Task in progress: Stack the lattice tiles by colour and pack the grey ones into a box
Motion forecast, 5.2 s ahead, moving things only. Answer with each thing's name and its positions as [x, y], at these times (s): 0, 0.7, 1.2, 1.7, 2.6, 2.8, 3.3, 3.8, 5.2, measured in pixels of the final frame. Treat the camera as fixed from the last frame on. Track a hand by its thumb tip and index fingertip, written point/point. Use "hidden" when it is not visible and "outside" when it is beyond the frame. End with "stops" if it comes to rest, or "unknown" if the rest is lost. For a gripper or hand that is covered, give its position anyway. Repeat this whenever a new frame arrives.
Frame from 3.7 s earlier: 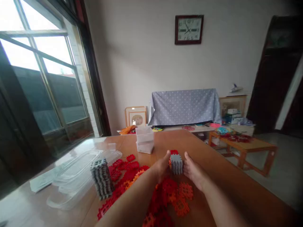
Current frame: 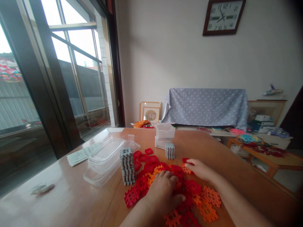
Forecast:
small orange lattice tile: [187, 169] [181, 165] [181, 165] hidden hidden hidden hidden hidden hidden
small red tile: [186, 161] [186, 162] hidden hidden [189, 174] [187, 178] [180, 175] [187, 174] [192, 176]
left hand: [188, 199]/[184, 184] [174, 191]/[175, 184] [166, 180]/[169, 181] [165, 176]/[165, 177] [175, 186]/[175, 172] [176, 188]/[174, 177] [165, 179]/[166, 179] [167, 177]/[168, 178] [177, 193]/[173, 189]
right hand: [185, 164]/[185, 162] [191, 167]/[187, 163] [184, 170]/[184, 164] [179, 176]/[176, 167] [186, 174]/[188, 171] [184, 179]/[185, 176] [181, 174]/[177, 171] [184, 172]/[187, 173] [192, 170]/[195, 170]

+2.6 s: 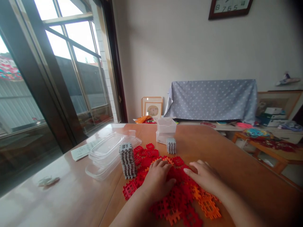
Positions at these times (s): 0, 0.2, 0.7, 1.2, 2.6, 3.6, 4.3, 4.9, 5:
small red tile: [190, 169] [188, 173] [180, 170] [188, 169] [193, 171] hidden hidden [194, 174] [194, 174]
small red tile: hidden hidden hidden hidden hidden hidden [173, 167] [194, 165] [194, 167]
left hand: [175, 182]/[175, 168] [175, 183]/[174, 172] [165, 174]/[166, 174] [167, 173]/[168, 173] [177, 188]/[172, 184] [175, 190]/[173, 186] [174, 167]/[169, 161] [172, 162]/[168, 160] [172, 162]/[169, 161]
right hand: [186, 170]/[189, 166] [184, 174]/[186, 171] [181, 170]/[177, 167] [185, 167]/[188, 168] [194, 165]/[196, 165] [181, 166]/[183, 169] [179, 177]/[175, 161] [200, 170]/[194, 158] [200, 172]/[194, 161]

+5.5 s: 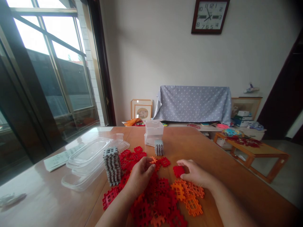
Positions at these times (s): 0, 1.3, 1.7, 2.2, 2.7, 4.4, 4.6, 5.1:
small red tile: [178, 174] [176, 173] [172, 171] [172, 172] [172, 172] hidden hidden hidden
small red tile: [178, 170] [175, 170] [172, 169] stops
left hand: [157, 164]/[155, 164] [156, 166]/[154, 167] [156, 167]/[155, 168] [156, 168]/[156, 168] [155, 168]/[155, 168] [165, 192]/[162, 191] [160, 168]/[156, 175] [158, 163]/[155, 173]
right hand: [184, 176]/[178, 164] [178, 175]/[174, 169] [175, 173]/[170, 166] [175, 174]/[171, 167] [175, 169]/[171, 164] [171, 169]/[169, 171] [172, 168]/[167, 165] [167, 182]/[161, 165]

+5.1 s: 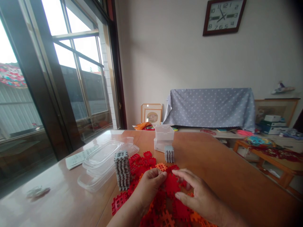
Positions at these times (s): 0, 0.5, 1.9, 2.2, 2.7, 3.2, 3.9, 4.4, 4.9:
small red tile: [171, 182] [187, 173] [185, 179] [185, 179] [185, 179] [185, 179] hidden hidden hidden
small red tile: [175, 220] [175, 220] [175, 220] [175, 206] [175, 186] [172, 173] [186, 172] [185, 177] [185, 179]
left hand: [168, 172]/[165, 182] [167, 169]/[165, 175] [188, 225]/[182, 201] outside/[180, 211] [176, 183]/[173, 190] [167, 172]/[166, 175] [168, 171]/[167, 172] [165, 169]/[164, 173] [165, 172]/[164, 174]
right hand: [179, 194]/[172, 174] [192, 178]/[189, 168] [189, 180]/[187, 170] [189, 177]/[187, 169] [190, 173]/[187, 166] [182, 186]/[178, 165] [189, 179]/[186, 166] [189, 183]/[186, 172] [190, 179]/[187, 169]

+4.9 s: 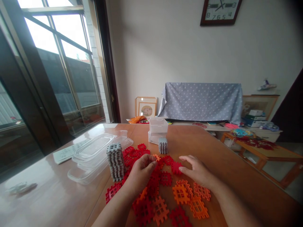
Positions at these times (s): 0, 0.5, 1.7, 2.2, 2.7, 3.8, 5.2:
small red tile: hidden hidden hidden hidden hidden [170, 165] [178, 166]
left hand: [158, 162]/[157, 164] [155, 175]/[156, 168] [144, 164]/[147, 160] [146, 155]/[150, 150] unknown
right hand: [182, 168]/[179, 159] [182, 164]/[178, 160] [179, 164]/[175, 161] [182, 162]/[178, 159] [183, 161]/[179, 158] [175, 173]/[173, 156] [183, 171]/[180, 161]

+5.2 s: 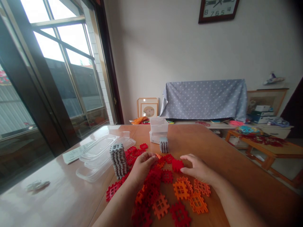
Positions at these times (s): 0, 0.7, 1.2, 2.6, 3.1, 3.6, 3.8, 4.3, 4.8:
small red tile: [178, 164] [178, 164] [177, 164] [169, 167] [169, 167] [169, 167] hidden hidden hidden
small red tile: hidden hidden hidden hidden hidden hidden [143, 156] [156, 160] [172, 157]
left hand: [159, 157]/[156, 158] [158, 157]/[156, 159] [158, 157]/[156, 159] [122, 143]/[126, 149] [108, 145]/[115, 152] [114, 145]/[120, 152] [129, 146]/[131, 152] [155, 160]/[153, 160] [159, 160]/[156, 160]
right hand: [182, 169]/[180, 159] [182, 170]/[179, 161] [182, 168]/[178, 158] [168, 164]/[165, 163] [132, 164]/[134, 163] [139, 160]/[140, 163] [144, 154]/[144, 158] [160, 164]/[160, 150] [174, 162]/[171, 152]

